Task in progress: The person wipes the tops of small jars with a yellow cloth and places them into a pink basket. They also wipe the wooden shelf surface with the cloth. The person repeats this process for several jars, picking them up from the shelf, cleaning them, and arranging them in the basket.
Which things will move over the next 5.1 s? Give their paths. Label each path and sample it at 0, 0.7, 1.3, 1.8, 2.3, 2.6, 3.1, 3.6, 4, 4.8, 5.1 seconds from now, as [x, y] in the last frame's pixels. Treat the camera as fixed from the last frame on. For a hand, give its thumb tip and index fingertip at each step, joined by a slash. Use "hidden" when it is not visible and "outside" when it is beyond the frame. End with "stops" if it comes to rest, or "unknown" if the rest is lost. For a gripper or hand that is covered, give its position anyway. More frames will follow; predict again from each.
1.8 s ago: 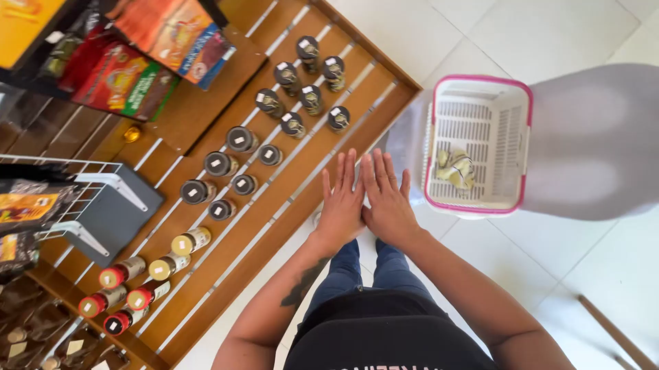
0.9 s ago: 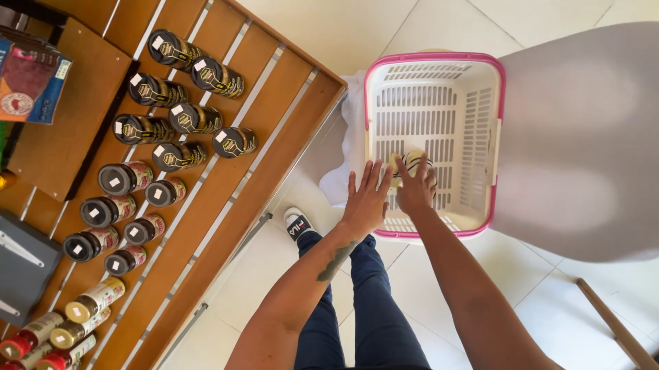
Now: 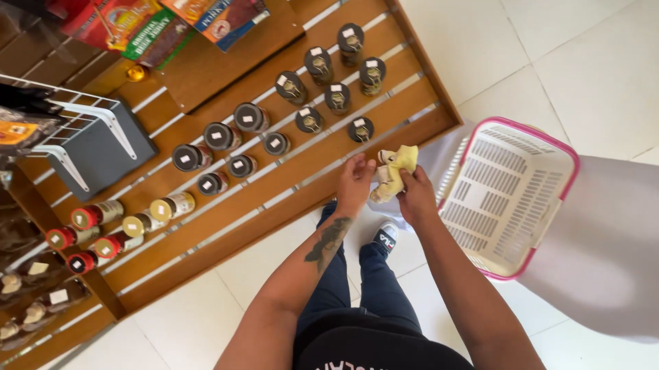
yellow patterned cloth: [392, 172] [370, 165] [431, 233] [470, 214] [462, 200] [458, 203] [434, 221] [461, 212] stops
black-lidded jar with gold label: [360, 131] [347, 145] [437, 185] [496, 179] [478, 165] [478, 166] [486, 165] stops
black-lidded jar with gold label: [373, 74] [373, 74] [373, 74] [373, 74] [373, 74] [373, 74] [373, 74] [373, 74] [390, 101] [573, 157] [549, 157]
left hand: [374, 162]/[365, 156] [354, 163]/[344, 132] [438, 205]/[440, 168] [492, 190]/[506, 162] [478, 175]/[483, 149] [472, 178]/[483, 148] [456, 197]/[467, 175] [387, 104]/[375, 83] [377, 108]/[375, 93] [556, 167]/[568, 151] [533, 166]/[543, 150]
right hand: [402, 168]/[404, 162] [394, 146]/[382, 149] [450, 192]/[450, 188] [505, 183]/[504, 184] [492, 165]/[492, 166] [491, 178]/[494, 178] [466, 197]/[471, 194] [402, 111]/[405, 101] [394, 113]/[399, 97] [560, 178]/[569, 173] [544, 170]/[550, 166]

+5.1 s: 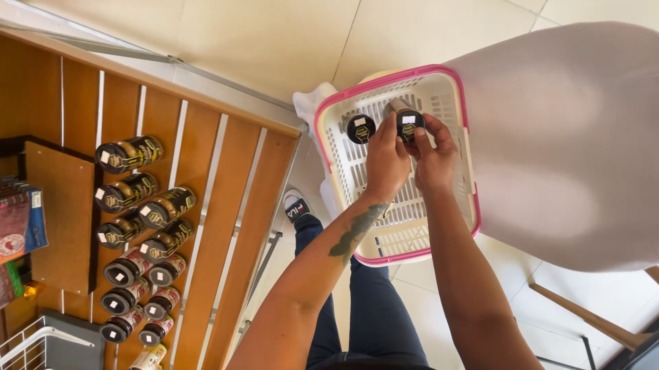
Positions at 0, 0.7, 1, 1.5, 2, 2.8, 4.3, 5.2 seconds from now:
black-lidded jar with gold label: [408, 121] [387, 120] [389, 148] stops
black-lidded jar with gold label: [130, 153] [130, 153] [130, 153] [130, 153] [126, 139] [306, 214] [432, 124] [432, 124]
black-lidded jar with gold label: [168, 207] [168, 207] [168, 207] [168, 207] [168, 207] [168, 207] [168, 207] [184, 212]
left hand: [399, 139]/[396, 113] [396, 142]/[391, 112] [383, 193]/[382, 171] [190, 234]/[188, 210] [75, 166]/[53, 145] [284, 246]/[281, 227] [400, 197]/[401, 177] [155, 239]/[131, 225]
right hand: [422, 128]/[428, 116] [398, 126]/[406, 112] [397, 177]/[397, 169] [198, 212]/[197, 203] [83, 168]/[96, 139] [311, 237]/[321, 222] [410, 177]/[414, 170] [162, 240]/[170, 211]

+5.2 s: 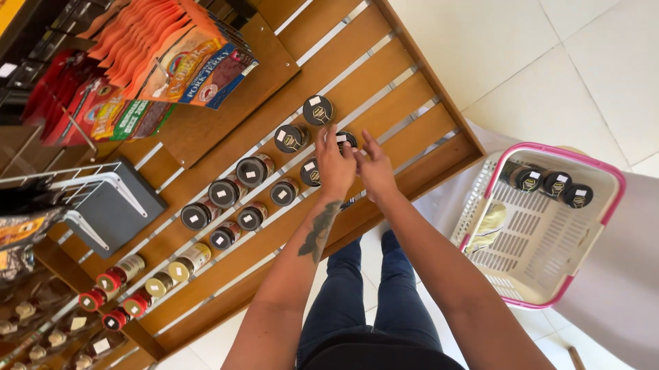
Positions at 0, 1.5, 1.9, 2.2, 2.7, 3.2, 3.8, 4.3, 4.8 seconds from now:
black-lidded jar with gold label: [345, 143] [552, 186] [554, 187] [552, 203] stops
black-lidded jar with gold label: [318, 110] [318, 110] [318, 110] [318, 110] [318, 110] [330, 106] [371, 139] [525, 204] [527, 189]
left hand: [346, 146]/[336, 126] [557, 189]/[569, 170] [557, 199]/[558, 178] [544, 220]/[551, 212] [438, 178]/[444, 163] [329, 114]/[313, 95] [368, 149]/[365, 126] [536, 219]/[552, 200] [525, 197]/[532, 178]
right hand: [354, 149]/[366, 131] [567, 190]/[576, 186] [563, 197]/[573, 198] [551, 216]/[550, 212] [442, 166]/[441, 161] [336, 111]/[345, 99] [378, 147]/[388, 134] [540, 224]/[552, 215] [536, 197]/[544, 193]

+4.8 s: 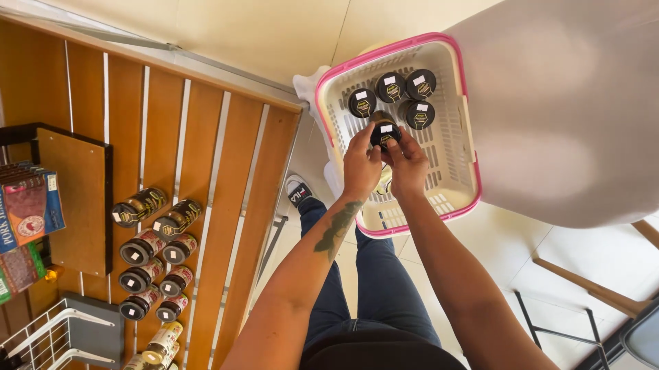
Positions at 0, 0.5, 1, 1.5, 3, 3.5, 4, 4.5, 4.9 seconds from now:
yellow patterned cloth: [384, 183] [384, 183] [378, 160] [378, 204] [235, 273] [386, 221] [385, 179] [386, 182] [378, 199]
black-lidded jar with gold label: [385, 132] [374, 116] [402, 129] stops
black-lidded jar with gold label: [178, 219] [178, 219] [178, 219] [178, 219] [235, 207] [386, 169] [384, 132] stops
left hand: [377, 149]/[372, 124] [367, 140]/[359, 113] [366, 155]/[358, 138] [362, 190]/[364, 176] [211, 236]/[189, 212] [390, 185]/[376, 159] [379, 140]/[376, 120] [383, 145]/[371, 118] [374, 169]/[374, 153]
right hand: [393, 140]/[402, 128] [382, 124]/[390, 113] [371, 172]/[375, 153] [384, 208]/[381, 207] [208, 247]/[209, 221] [397, 190]/[408, 171] [389, 142]/[399, 133] [385, 145]/[396, 136] [383, 160]/[384, 156]

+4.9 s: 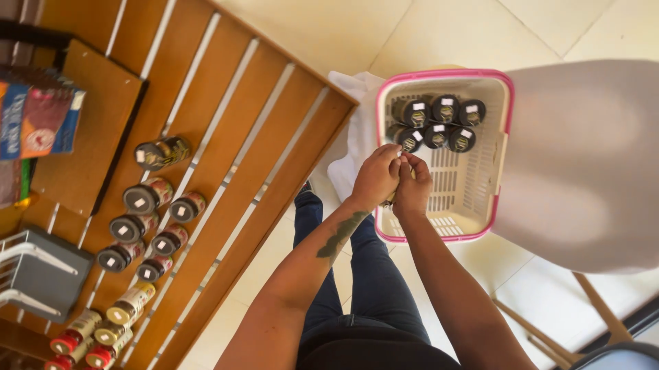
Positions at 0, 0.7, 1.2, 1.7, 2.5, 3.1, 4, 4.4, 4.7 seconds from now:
yellow patterned cloth: [393, 193] [194, 175] [171, 193] [301, 223] [455, 165] [454, 158] [283, 189] [211, 217] [210, 221]
black-lidded jar with gold label: [162, 153] [162, 153] [168, 144] [306, 147] [459, 133] [460, 131] [495, 124] stops
left hand: [399, 162]/[401, 148] [161, 145]/[132, 134] [147, 151]/[124, 140] [304, 172]/[283, 136] [472, 133]/[468, 114] [462, 135]/[453, 116] [265, 168]/[265, 157] [174, 198]/[177, 189] [197, 204]/[190, 194]
right hand: [407, 156]/[408, 153] [172, 151]/[155, 131] [147, 171]/[136, 136] [304, 189]/[316, 153] [471, 140]/[486, 130] [465, 136]/[483, 128] [275, 159]/[273, 154] [190, 187]/[187, 186] [188, 216]/[186, 203]

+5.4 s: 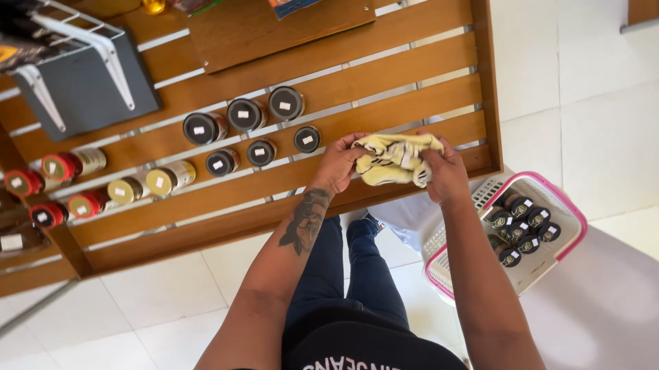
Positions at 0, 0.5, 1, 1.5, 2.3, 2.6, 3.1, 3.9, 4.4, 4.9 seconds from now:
yellow patterned cloth: [395, 159] [395, 127] [417, 108] [422, 105] [387, 96] [409, 89] [417, 71] [414, 46] [415, 40] [412, 27]
left hand: [369, 149]/[369, 135] [399, 142]/[402, 131] [378, 147]/[389, 137] [401, 134]/[409, 106] [381, 115]/[369, 93] [397, 92]/[401, 74] [400, 91]/[404, 74] [402, 76]/[395, 48] [407, 75]/[400, 47] [402, 59]/[393, 31]
right hand: [421, 148]/[423, 133] [398, 150]/[411, 102] [437, 142]/[424, 137] [410, 135]/[417, 104] [383, 101]/[387, 74] [414, 98]/[417, 82] [430, 70]/[435, 61] [421, 69]/[430, 45] [414, 68]/[421, 37] [415, 38]/[422, 9]

